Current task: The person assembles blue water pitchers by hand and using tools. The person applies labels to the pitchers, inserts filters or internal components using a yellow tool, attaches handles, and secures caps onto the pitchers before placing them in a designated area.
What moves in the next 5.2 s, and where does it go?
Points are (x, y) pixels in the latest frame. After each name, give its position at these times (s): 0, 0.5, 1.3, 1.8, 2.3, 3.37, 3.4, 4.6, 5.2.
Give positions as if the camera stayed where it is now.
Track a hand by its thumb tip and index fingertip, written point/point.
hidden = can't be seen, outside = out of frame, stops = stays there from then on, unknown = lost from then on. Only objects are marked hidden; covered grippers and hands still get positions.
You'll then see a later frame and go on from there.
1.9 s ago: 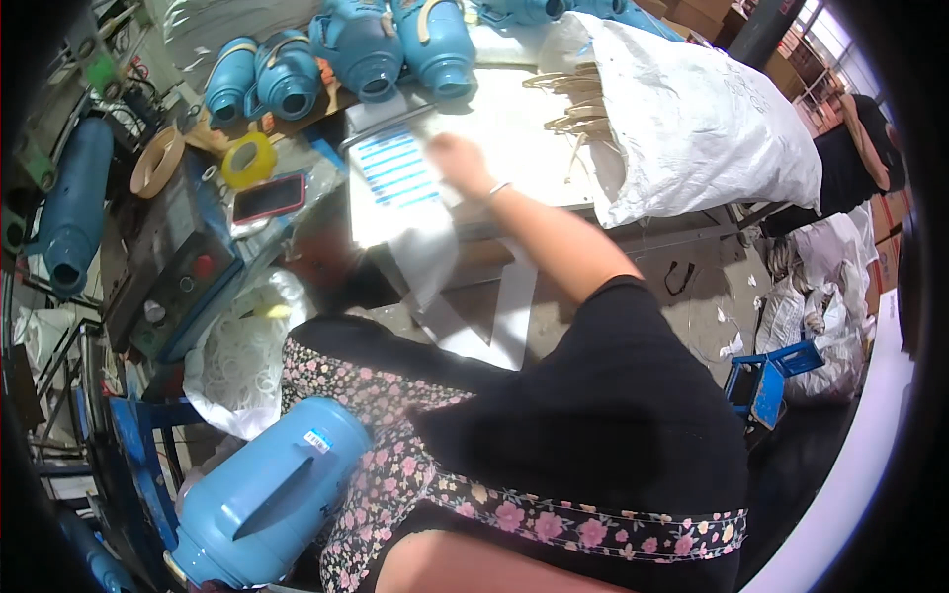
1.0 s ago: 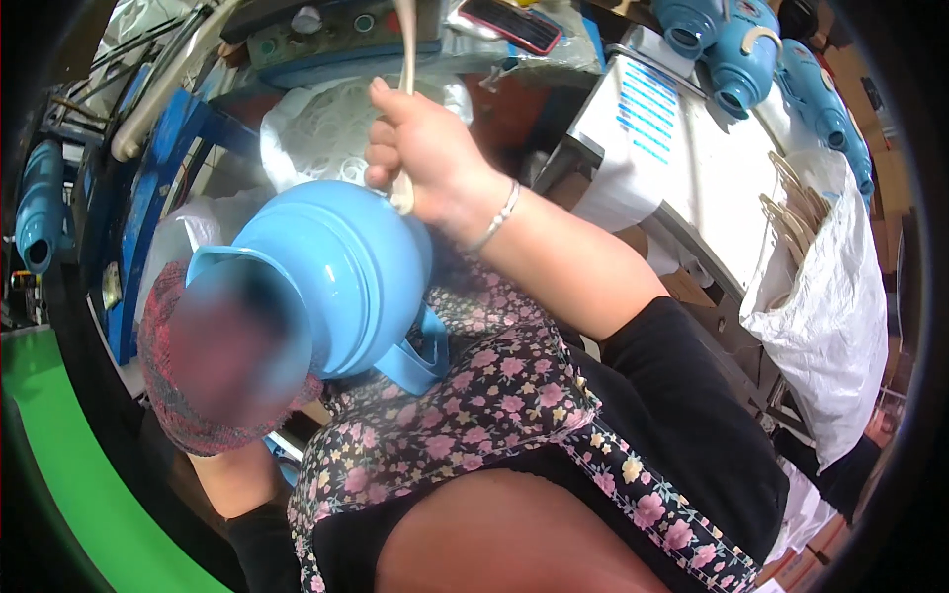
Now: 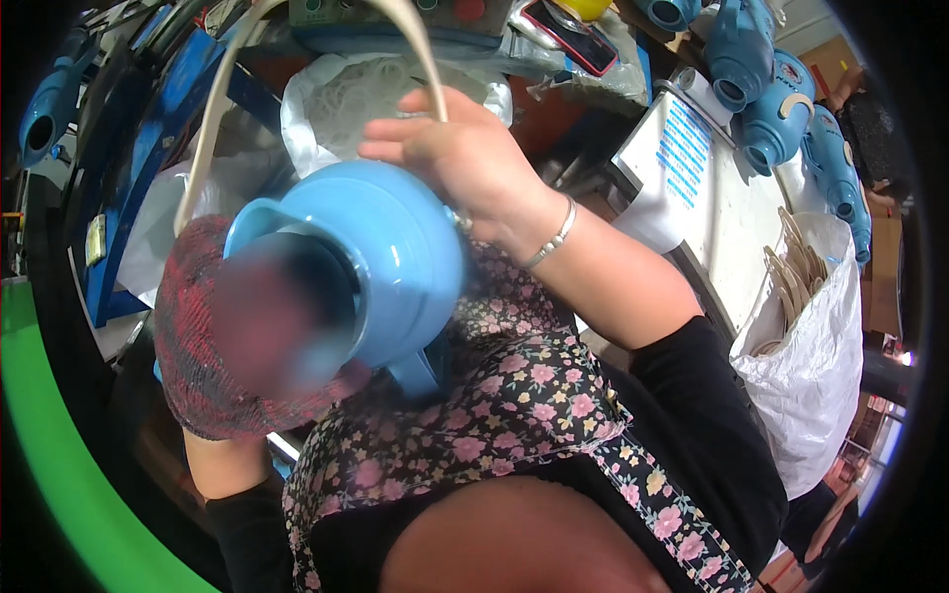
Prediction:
blue plastic pitcher: (356, 274) (406, 262) (405, 247) (405, 221) (735, 95) hidden hidden (815, 157) (815, 157)
blue plastic pitcher: hidden (232, 522) (232, 522) (232, 522) hidden (286, 492) (291, 491) (207, 298) (391, 182)
beige curved handle: (319, 3) (269, 55) (267, 32) (284, 41) hidden hidden hidden hidden hidden
left hand: (358, 363)/(346, 292) (255, 219)/(284, 185) (315, 216)/(287, 187) (257, 176)/(285, 159) (254, 243)/(249, 222) (307, 483)/(306, 492) (313, 490)/(312, 500) (217, 396)/(191, 374) (381, 322)/(365, 261)
right hand: (408, 137)/(402, 109) (413, 134)/(407, 121) (450, 79)/(404, 89) (454, 117)/(414, 20) (805, 232)/(796, 204) (584, 110)/(585, 107) (596, 115)/(598, 113) (624, 163)/(630, 148) (658, 184)/(663, 173)

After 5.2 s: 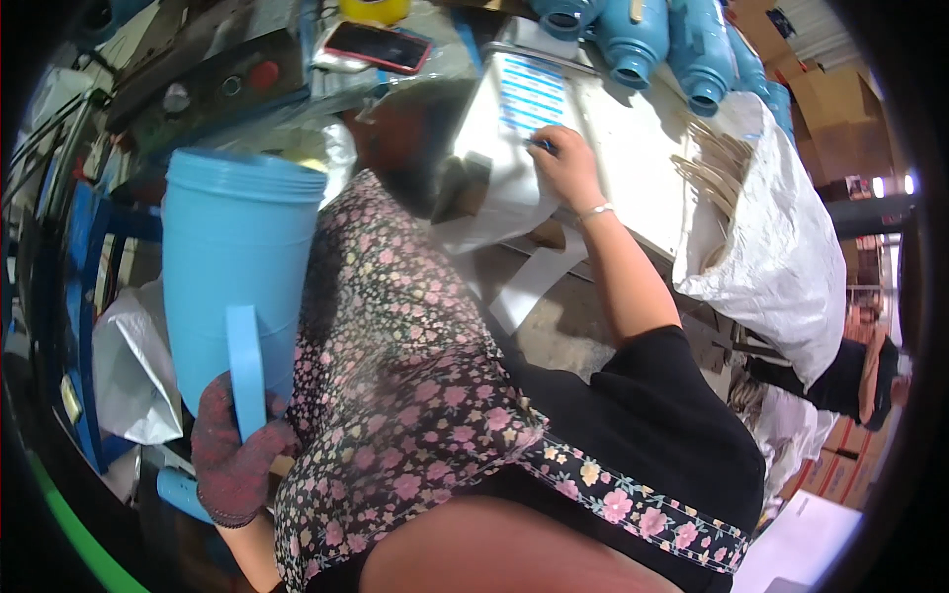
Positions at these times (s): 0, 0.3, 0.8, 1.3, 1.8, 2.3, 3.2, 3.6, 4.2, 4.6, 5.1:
blue plastic pitcher: (240, 289) (243, 281) (225, 308) (165, 397) (190, 513) (262, 481) (141, 441) (125, 427) (129, 412) (126, 417) (129, 424)
yellow-handled knife: (309, 163) (309, 163) (309, 163) (309, 163) (304, 166) (211, 439) (160, 417) (145, 413) (156, 375) (162, 361) (153, 351)
small blue and white label: (540, 144) (384, 208) (232, 278) hidden hidden hidden hidden hidden hidden hidden hidden
blue plastic offcut: hidden hidden hidden hidden (138, 500) (262, 407) (163, 417) (149, 374) (153, 354) (155, 350) (145, 353)
left hand: (285, 427)/(252, 372) (310, 412)/(278, 357) (314, 421)/(269, 374) (163, 531)/(149, 505) (195, 585)/(173, 581) (204, 516)/(194, 488) (172, 509)/(145, 508) (153, 486)/(127, 484) (157, 468)/(130, 463) (159, 460)/(134, 455) (162, 463)/(138, 457)
right hand: (535, 152)/(537, 139) (405, 205)/(402, 126) (240, 288)/(219, 174) (221, 336)/(189, 304) (326, 167)/(325, 149) (218, 394)/(196, 410) (177, 379)/(160, 394) (159, 383)/(149, 387) (166, 366)/(151, 361) (176, 351)/(167, 345) (165, 344)/(155, 340)

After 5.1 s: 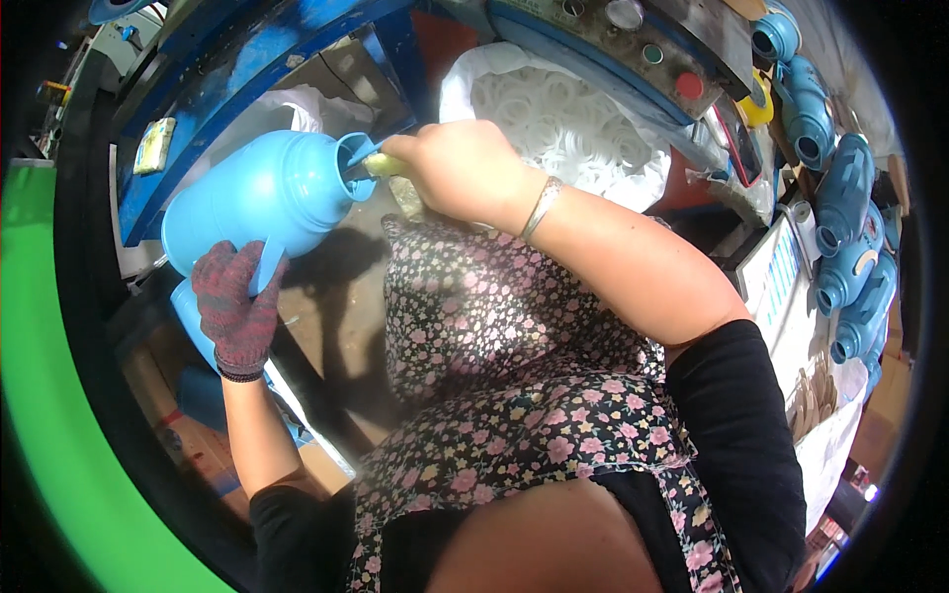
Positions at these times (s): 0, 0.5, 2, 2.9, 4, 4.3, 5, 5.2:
blue plastic pitcher: (264, 202) (276, 225) (88, 230) (718, 401) (648, 322) (558, 19) hidden hidden
blue plastic pitcher: outside outside outside outside outside hidden (192, 326) (177, 360)
yellow-handled knife: (380, 163) (370, 203) (616, 137) stops
blue plastic offcut: (360, 156) (357, 196) hidden hidden hidden hidden hidden hidden
left hand: (273, 268)/(253, 245) (259, 306)/(231, 287) (118, 362)/(94, 357) (661, 471)/(748, 407) (738, 298)/(785, 217) (185, 5)/outside (176, 443)/(158, 443) (173, 468)/(155, 459)
right hand: (412, 173)/(399, 158) (433, 197)/(417, 193) (540, 146)/(544, 144) (761, 472)/(762, 463) (741, 399)/(779, 343) (802, 208)/(788, 154) unknown

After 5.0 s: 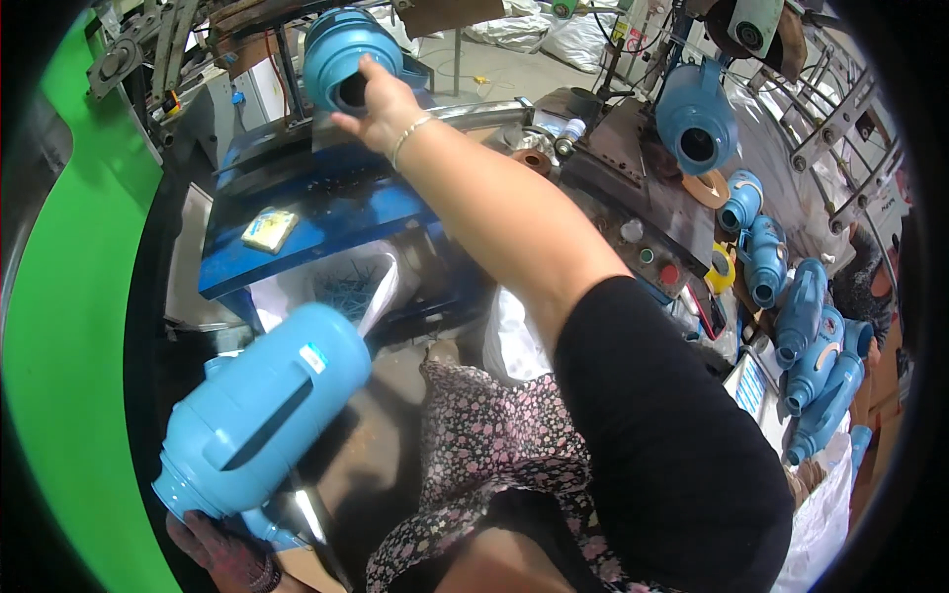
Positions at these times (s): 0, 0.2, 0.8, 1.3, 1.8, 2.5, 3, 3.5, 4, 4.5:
blue plastic pitcher: (353, 62) (351, 64) (435, 81) stops
blue plastic pitcher: (264, 415) (262, 436) (665, 308) (723, 356) (707, 196) (696, 138) stops
blue plastic pitcher: (695, 116) (695, 116) (695, 116) (681, 149) (549, 450) (545, 418) (620, 418) (644, 418) (720, 435) (706, 436)
beige curved handle: hidden hidden hidden hidden hidden hidden hidden (785, 486) (759, 420) (654, 264)
white woven sack of handles: (819, 511) (819, 511) (819, 511) (819, 511) (819, 511) (819, 511) (810, 545) (811, 523) stops
left hand: (198, 510)/(173, 500) (203, 528)/(178, 512) (652, 217)/(650, 171) (649, 222)/(634, 197) (363, 478)/(360, 428) (451, 351)/(444, 314) (624, 369)/(621, 333) (628, 383)/(635, 352) (668, 456)/(692, 429) (645, 494)/(643, 457)
right hand: (363, 62)/(365, 79) (373, 68)/(367, 96) (768, 400)/(770, 354) (748, 455)/(740, 433) (694, 273)/(665, 263) (706, 362)/(712, 352) (822, 539)/(821, 536) (788, 504)/(793, 499) (792, 384)/(782, 400) (647, 354)/(645, 344)

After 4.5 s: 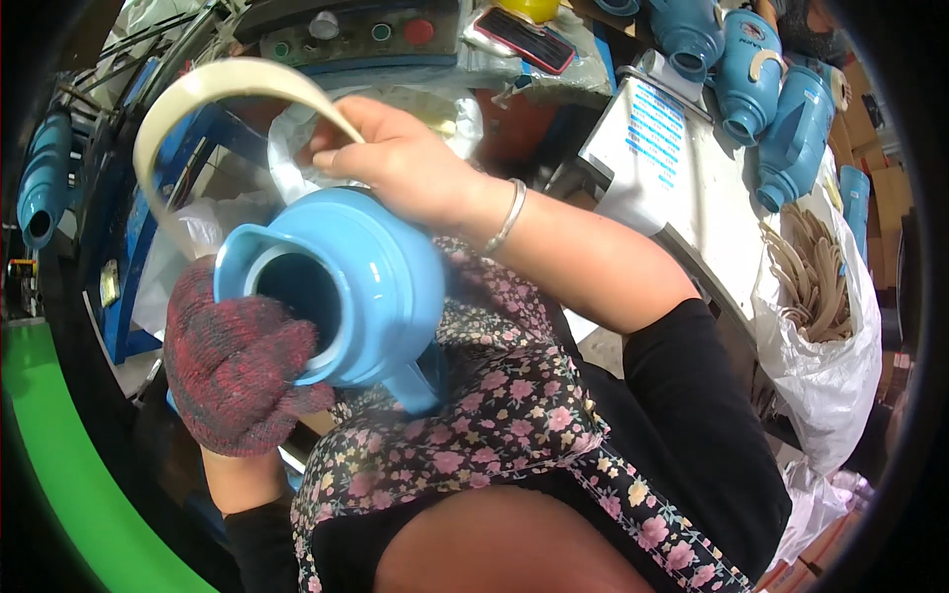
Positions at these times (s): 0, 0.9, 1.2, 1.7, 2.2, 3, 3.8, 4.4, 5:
blue plastic pitcher: (338, 289) (381, 249) (388, 255) (398, 276) (585, 243) (839, 190) stops
beige curved handle: (215, 79) (228, 85) (233, 67) outside (527, 29) hidden hidden hidden hidden
white bag of blue plastic scraps: (193, 245) (193, 245) (193, 245) (193, 245) (193, 245) (193, 245) (218, 275) (194, 285) (210, 272)
left hand: (347, 393)/(302, 339) (283, 236)/(260, 190) (259, 201)/(270, 170) (288, 180)/(265, 115) (366, 100)/(351, 49) (281, 282)/(274, 265) (170, 321)/(172, 332) (185, 366)/(177, 358) (198, 253)/(192, 249)
right hand: (317, 164)/(318, 151) (378, 125)/(370, 135) (400, 106)/(392, 70) (439, 367)/(442, 185) (562, 326)/(711, 203) (770, 161)/(769, 150) (348, 159)/(354, 153) (223, 205)/(220, 196) (283, 226)/(274, 214)

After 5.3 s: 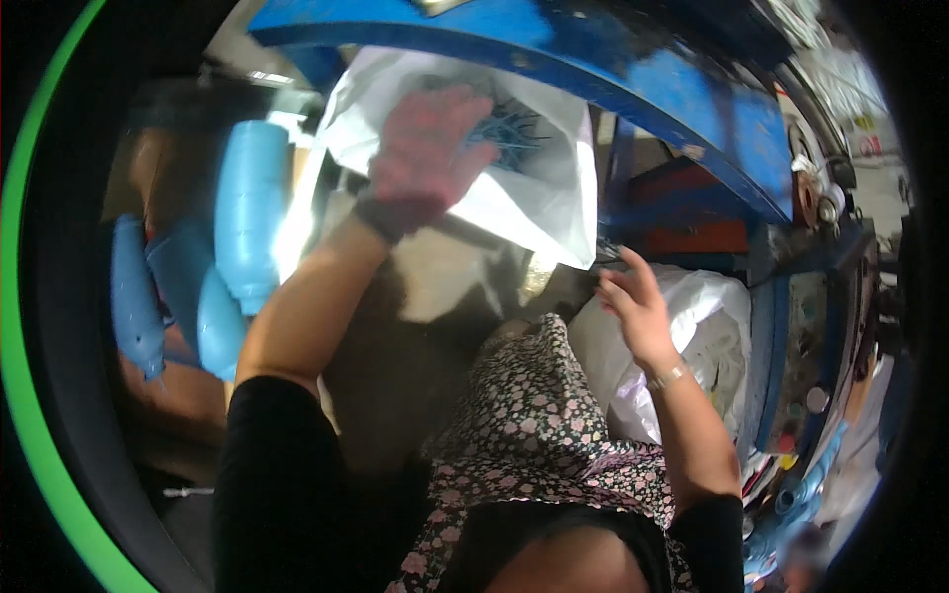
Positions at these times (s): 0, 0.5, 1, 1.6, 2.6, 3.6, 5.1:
blue plastic pitcher: (251, 211) (249, 189) (314, 477) (727, 537) (723, 556) (710, 545) (567, 570)
yellow-handled knife: (715, 393) (715, 393) (715, 393) (715, 393) (715, 393) hidden (665, 557)
small blue and white label: hidden hidden hidden (682, 543) (676, 552) (713, 508) hidden
white bag of blue plastic scraps: (467, 148) (526, 196) stops
left hand: (481, 147)/(484, 113) (291, 207)/(263, 193) (337, 445)/(312, 357) (625, 577)/(658, 540) (636, 590)/(668, 541) (624, 575)/(645, 540) (530, 553)/(549, 514)
right hand: (611, 285)/(620, 256) (658, 430)/(662, 411) (679, 484)/(683, 483) (675, 549)/(681, 546) (672, 553)/(682, 548) (712, 519)/(728, 507) (664, 539)/(672, 528)

